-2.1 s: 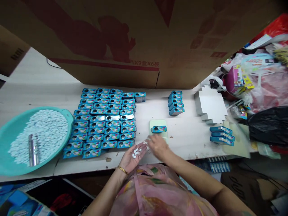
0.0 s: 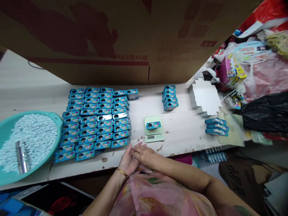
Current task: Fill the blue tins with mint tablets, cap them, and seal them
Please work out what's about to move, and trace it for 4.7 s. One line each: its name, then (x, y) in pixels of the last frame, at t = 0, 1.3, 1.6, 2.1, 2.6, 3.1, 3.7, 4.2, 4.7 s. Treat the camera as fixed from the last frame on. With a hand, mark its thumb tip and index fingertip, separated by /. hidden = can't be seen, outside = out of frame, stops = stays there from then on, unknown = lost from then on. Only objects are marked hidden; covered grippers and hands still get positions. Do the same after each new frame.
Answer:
blue mint tin: (153, 125) (153, 125) (153, 125) (153, 125) (153, 125) (153, 125) (153, 125) (153, 125) (148, 121)
handful of mint tablets: hidden hidden hidden hidden hidden hidden (131, 155) (136, 158) (124, 159)
right hand: (136, 158)/(132, 155) (175, 123)/(173, 122) (175, 134)/(173, 132) (165, 141)/(163, 139) (118, 160)/(114, 152) (146, 141)/(142, 139) (161, 133)/(157, 132) (145, 149)/(141, 147) (150, 122)/(147, 116)

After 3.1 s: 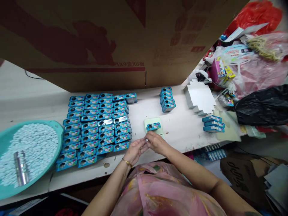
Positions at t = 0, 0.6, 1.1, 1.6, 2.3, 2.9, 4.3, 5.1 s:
blue mint tin: (153, 127) (153, 127) (153, 127) (149, 123) (132, 104) stops
blue mint tin: (169, 107) (169, 107) (169, 107) (169, 107) (167, 107) (154, 126) (154, 128) (148, 132)
handful of mint tablets: hidden (134, 156) (139, 159) (128, 160) (125, 159) (129, 159) (136, 154) (139, 136)
left hand: (146, 141)/(147, 139) (138, 150)/(139, 147) (143, 154)/(145, 148) (131, 154)/(133, 149) (129, 154)/(129, 149) (131, 153)/(133, 150) (136, 147)/(139, 146) (137, 130)/(141, 129)
right hand: (148, 141)/(144, 140) (162, 133)/(158, 132) (148, 149)/(143, 148) (151, 124)/(147, 118) (169, 108)/(168, 107) (160, 125)/(157, 125) (156, 135)/(155, 127) (148, 136)/(141, 134)

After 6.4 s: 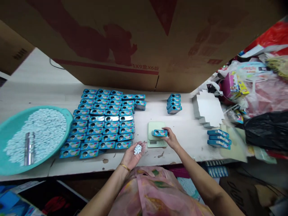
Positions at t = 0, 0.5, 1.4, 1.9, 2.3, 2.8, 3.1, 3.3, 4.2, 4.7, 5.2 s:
blue mint tin: (159, 133) (161, 133) (161, 133) (151, 138) (155, 134) (160, 132) (160, 132) (160, 132) (152, 136) (151, 126) (140, 109)
handful of mint tablets: (138, 149) (137, 164) (138, 158) (141, 141) (142, 141) (134, 152) (132, 154) (131, 155) (140, 140) (140, 142) (130, 152)
left hand: (138, 144)/(140, 143) (140, 157)/(141, 156) (141, 150)/(141, 153) (142, 134)/(143, 135) (142, 134)/(144, 135) (135, 145)/(137, 145) (133, 147)/(136, 147) (133, 148)/(135, 147) (141, 135)/(143, 135) (142, 135)/(144, 136) (132, 146)/(133, 145)
right hand: (163, 137)/(163, 129) (141, 166)/(139, 160) (163, 146)/(165, 139) (157, 141)/(154, 133) (159, 138)/(158, 131) (168, 135)/(171, 124) (175, 134)/(175, 129) (168, 137)/(171, 127) (157, 141)/(154, 132) (153, 130)/(153, 123) (163, 110)/(162, 106)

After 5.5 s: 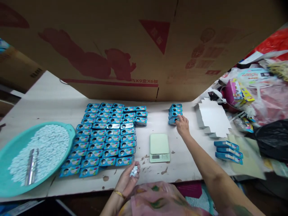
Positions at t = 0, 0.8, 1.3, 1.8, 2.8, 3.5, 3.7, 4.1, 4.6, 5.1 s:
blue mint tin: (174, 121) (162, 147) stops
handful of mint tablets: (134, 172) (136, 184) (138, 185) (149, 160) (138, 180) (145, 162) (143, 165) (136, 169) (129, 177) (130, 175)
left hand: (136, 163)/(137, 163) (140, 175)/(141, 172) (141, 175)/(143, 174) (150, 154)/(152, 153) (141, 169)/(144, 168) (146, 156)/(150, 154) (145, 158)/(148, 156) (137, 163)/(141, 159) (130, 170)/(134, 165) (132, 168)/(135, 163)
right hand: (175, 122)/(175, 124) (140, 190)/(138, 181) (143, 190)/(140, 183) (156, 154)/(153, 152) (143, 184)/(140, 177) (158, 149)/(155, 148) (159, 147)/(156, 145) (172, 144)/(168, 142) (172, 147)/(169, 144) (164, 148)/(162, 142)

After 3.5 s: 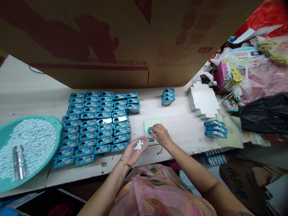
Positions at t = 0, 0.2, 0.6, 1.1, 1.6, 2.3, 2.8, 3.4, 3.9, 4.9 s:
blue mint tin: (153, 130) (153, 130) (153, 130) (153, 130) (153, 129) (133, 112) stops
blue mint tin: (168, 101) (168, 101) (168, 101) (168, 101) (168, 101) (167, 101) (152, 126) (153, 130) stops
handful of mint tablets: (139, 145) (138, 148) (131, 152) (125, 160) (126, 158) (124, 157) (128, 156) (125, 166) (130, 164) (131, 161)
left hand: (140, 140)/(144, 138) (139, 142)/(142, 139) (132, 147)/(135, 143) (126, 154)/(129, 149) (126, 152)/(130, 148) (124, 151)/(127, 146) (128, 150)/(131, 147) (128, 157)/(129, 156) (133, 154)/(136, 152) (134, 149)/(141, 147)
right hand: (151, 133)/(149, 132) (152, 131)/(150, 129) (164, 126)/(160, 125) (165, 129)/(162, 127) (157, 131)/(155, 126) (161, 104)/(160, 101) (157, 125)/(155, 125) (129, 171)/(127, 164) (133, 163)/(132, 161) (135, 165)/(131, 161)

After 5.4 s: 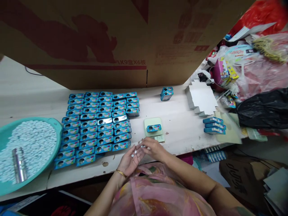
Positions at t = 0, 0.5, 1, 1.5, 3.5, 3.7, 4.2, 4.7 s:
handful of mint tablets: hidden hidden hidden hidden (92, 160) (120, 156) (136, 145) hidden
left hand: (136, 146)/(140, 145) (136, 147)/(142, 145) (137, 150)/(144, 149) (134, 145)/(141, 144) (84, 152)/(83, 155) (119, 146)/(119, 148) (133, 137)/(135, 137) unknown
right hand: (142, 148)/(139, 147) (149, 139)/(145, 138) (138, 163)/(135, 160) (151, 133)/(148, 132) (141, 163)/(137, 160) (131, 158)/(129, 152) (144, 148)/(139, 142) (140, 157)/(137, 153)

